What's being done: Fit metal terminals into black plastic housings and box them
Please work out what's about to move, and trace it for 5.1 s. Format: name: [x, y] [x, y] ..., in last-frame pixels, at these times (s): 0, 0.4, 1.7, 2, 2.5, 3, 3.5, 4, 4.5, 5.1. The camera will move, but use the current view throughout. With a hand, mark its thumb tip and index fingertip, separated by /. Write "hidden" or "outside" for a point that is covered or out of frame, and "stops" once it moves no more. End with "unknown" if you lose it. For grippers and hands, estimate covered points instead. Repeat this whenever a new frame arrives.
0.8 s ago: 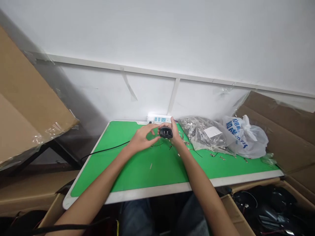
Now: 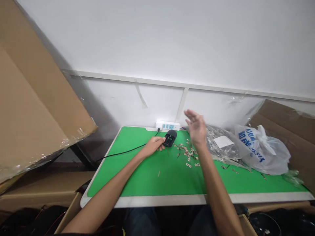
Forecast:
black plastic housing: [170, 138] [171, 143] [165, 132] [164, 133] [166, 133] [167, 134] [167, 135] [167, 133] [163, 131] [160, 130]
left hand: [167, 137]/[164, 145] [168, 142]/[165, 149] [164, 136]/[164, 137] [165, 138]/[163, 137] [167, 139]/[164, 137] [167, 140]/[165, 138] [167, 139]/[166, 137] [166, 140]/[164, 136] [164, 139]/[161, 134] [163, 138]/[159, 132]

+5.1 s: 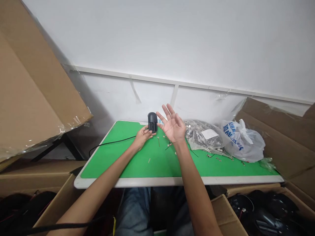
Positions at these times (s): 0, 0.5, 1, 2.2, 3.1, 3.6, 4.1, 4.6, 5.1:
black plastic housing: [153, 123] [152, 120] [154, 120] [155, 121] [152, 123] [151, 123] [148, 124] [151, 123] [146, 123]
left hand: [154, 129]/[152, 125] [153, 129]/[151, 124] [154, 129]/[152, 124] [155, 130]/[153, 124] [155, 132]/[151, 127] [155, 133]/[150, 127] [156, 134]/[153, 129] [157, 135]/[155, 132] [155, 134]/[154, 128]
right hand: [173, 110]/[165, 102] [167, 132]/[162, 121] [165, 147]/[160, 142] [162, 157]/[178, 137] [162, 159]/[178, 138] [162, 160]/[177, 138] [162, 160]/[175, 138] [161, 161]/[173, 139] [159, 155]/[158, 149]

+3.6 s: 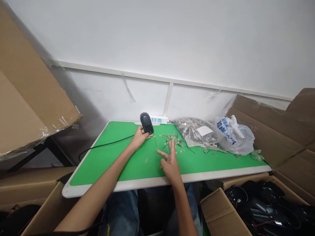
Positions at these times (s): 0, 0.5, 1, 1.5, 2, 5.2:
black plastic housing: [147, 123] [144, 124] [147, 123] [142, 123] [143, 125] [244, 153]
left hand: [152, 133]/[146, 128] [153, 134]/[149, 129] [154, 135]/[151, 132] [152, 134]/[150, 128] [152, 133]/[150, 128] [136, 145]/[132, 138]
right hand: [160, 160]/[174, 137] [160, 161]/[172, 137] [159, 161]/[170, 138] [157, 155]/[156, 149] [162, 138]/[159, 136] [245, 159]/[242, 144]

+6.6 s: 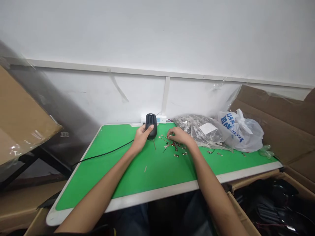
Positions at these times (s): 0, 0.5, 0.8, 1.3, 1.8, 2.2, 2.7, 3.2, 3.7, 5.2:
small metal terminal: hidden hidden hidden hidden hidden [169, 137] [169, 135] [169, 134] [167, 132] [158, 130]
left hand: [154, 125]/[155, 127] [160, 133]/[156, 129] [160, 134]/[152, 127] [161, 134]/[154, 126] [161, 134]/[154, 126] [161, 134]/[155, 127] [159, 131]/[151, 124] [157, 130]/[151, 123] [158, 132]/[153, 122] [159, 134]/[157, 128]
right hand: [169, 138]/[168, 138] [173, 134]/[171, 132] [172, 138]/[173, 138] [173, 143]/[170, 143] [171, 145]/[169, 144] [171, 145]/[170, 145] [171, 136]/[170, 138] [172, 135]/[169, 137] [169, 133]/[167, 135] [159, 132]/[156, 131]

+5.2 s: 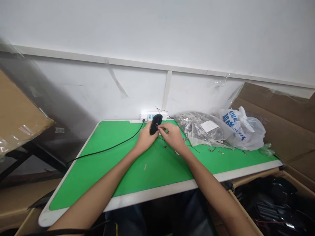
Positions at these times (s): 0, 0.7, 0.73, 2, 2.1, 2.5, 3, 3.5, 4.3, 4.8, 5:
right hand: [159, 129]/[157, 128] [160, 130]/[157, 130] [160, 130]/[157, 130] [158, 126]/[161, 125] [157, 127]/[161, 126] [156, 130]/[165, 128] [157, 131]/[166, 127] [155, 132]/[165, 126] [154, 132]/[163, 127] [155, 131]/[164, 125] [155, 131]/[165, 124]

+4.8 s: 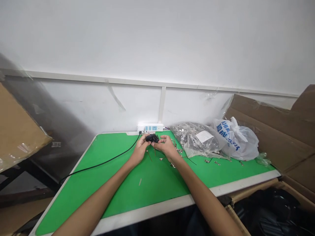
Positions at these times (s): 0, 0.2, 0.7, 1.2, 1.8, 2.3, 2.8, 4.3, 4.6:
black plastic housing: [152, 138] [152, 138] [153, 139] [152, 138] [149, 134] [151, 135] [146, 132] [154, 136] [155, 137]
left hand: [150, 141]/[152, 136] [151, 140]/[153, 136] [149, 136]/[155, 137] [145, 135]/[153, 135] [155, 140]/[153, 135] [150, 134]/[150, 134] [151, 136]/[147, 132] [158, 143]/[158, 135] [159, 145]/[159, 136]
right hand: [151, 143]/[160, 137] [151, 143]/[161, 136] [151, 143]/[161, 136] [155, 138]/[163, 135] [155, 139]/[156, 135] [159, 135]/[159, 131] [158, 144]/[158, 144] [158, 141]/[157, 141] [157, 143]/[154, 144]

